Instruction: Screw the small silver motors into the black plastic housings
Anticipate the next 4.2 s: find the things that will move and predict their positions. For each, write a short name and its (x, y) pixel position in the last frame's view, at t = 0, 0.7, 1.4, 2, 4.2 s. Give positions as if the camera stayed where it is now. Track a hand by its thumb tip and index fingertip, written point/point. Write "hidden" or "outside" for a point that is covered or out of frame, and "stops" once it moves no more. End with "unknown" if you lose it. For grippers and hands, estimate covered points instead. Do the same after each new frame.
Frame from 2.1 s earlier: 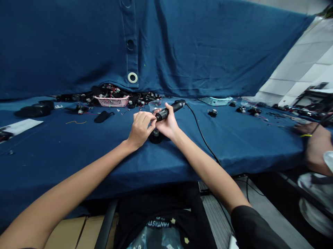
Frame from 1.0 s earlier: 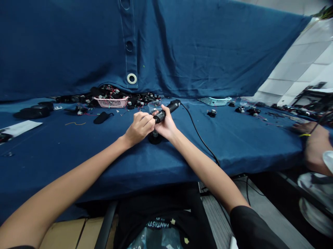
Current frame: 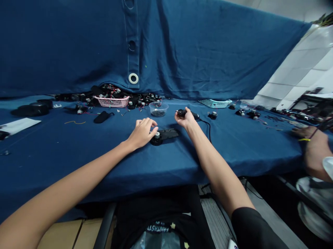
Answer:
black corded electric screwdriver: (185, 113) (195, 112) (194, 112) stops
right hand: (185, 107)/(180, 108) (200, 108)/(196, 107) (201, 103)/(198, 108) (198, 105)/(196, 109) (201, 101)/(195, 106)

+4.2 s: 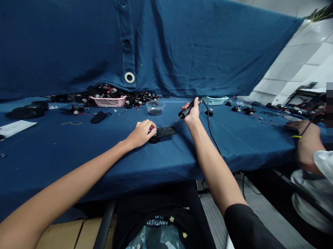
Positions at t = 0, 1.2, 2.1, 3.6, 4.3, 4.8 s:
black corded electric screwdriver: (188, 109) hidden (179, 118) stops
black plastic housing with motor fitted: (163, 133) (162, 132) (158, 120) (177, 92) (159, 98) hidden
left hand: (155, 129)/(156, 130) (156, 139)/(157, 129) (153, 123)/(149, 116) (133, 123)/(134, 118) (131, 125)/(133, 122) (132, 126)/(134, 123)

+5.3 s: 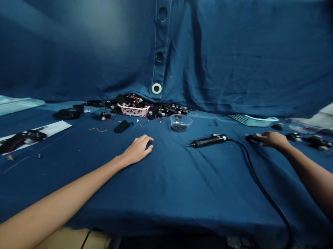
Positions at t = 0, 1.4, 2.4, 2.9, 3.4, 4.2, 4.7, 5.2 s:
left hand: (153, 146)/(154, 142) (174, 149)/(174, 148) (166, 138)/(166, 139) (164, 138)/(166, 134) (164, 135)/(165, 133) (165, 139)/(166, 138) (166, 138)/(164, 132) (184, 119)/(185, 118)

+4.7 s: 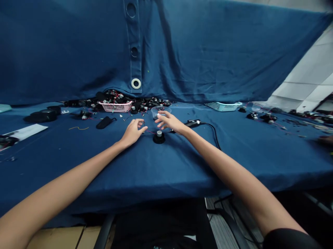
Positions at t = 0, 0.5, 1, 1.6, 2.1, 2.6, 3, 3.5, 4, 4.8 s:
silver motor on round black base with red wires: (159, 136) (159, 136) (159, 136) (159, 136) (159, 136) (159, 136) (159, 136) (159, 136) (160, 142) (160, 144)
flat black plastic housing: (106, 122) (106, 122) (106, 122) (106, 122) (106, 122) (106, 122) (106, 122) (116, 116) (141, 128) (143, 138)
left hand: (146, 127)/(144, 122) (162, 109)/(164, 108) (161, 121)/(161, 119) (164, 113)/(163, 113) (166, 115)/(162, 114) (151, 110)/(151, 112) (98, 125)/(94, 122) (120, 118)/(113, 107) (144, 130)/(141, 115) (143, 139)/(145, 132)
right hand: (158, 116)/(157, 115) (171, 108)/(162, 110) (182, 113)/(179, 115) (181, 120)/(187, 131) (181, 121)/(184, 132) (182, 123)/(186, 132) (172, 118)/(173, 127) (166, 133)/(157, 127) (160, 138)/(164, 137) (159, 140)/(155, 135)

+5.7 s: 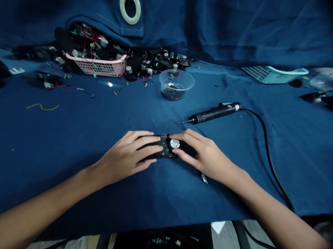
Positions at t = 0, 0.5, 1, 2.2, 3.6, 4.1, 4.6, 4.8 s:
left hand: (152, 157)/(162, 149) (154, 159)/(165, 150) (154, 159)/(167, 150) (152, 156)/(167, 154) stops

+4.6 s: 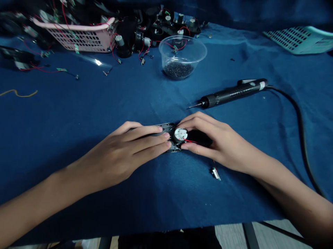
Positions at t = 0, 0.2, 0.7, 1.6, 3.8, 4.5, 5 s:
black corded electric screwdriver: (233, 93) (233, 93) (233, 93) (233, 93) (278, 57) (280, 70) (274, 71)
flat black plastic housing: (161, 138) (161, 137) (160, 138) (162, 144) (167, 148) stops
left hand: (150, 152)/(172, 148) (150, 152)/(172, 148) (151, 152)/(171, 147) (149, 152)/(172, 147) (183, 68)/(181, 69) (211, 27)/(209, 40) (195, 94)/(223, 76)
right hand: (185, 147)/(178, 133) (184, 147)/(178, 132) (182, 155)/(173, 122) (178, 156)/(171, 126) (287, 38)/(266, 58) (290, 53)/(272, 74) (291, 50)/(265, 81)

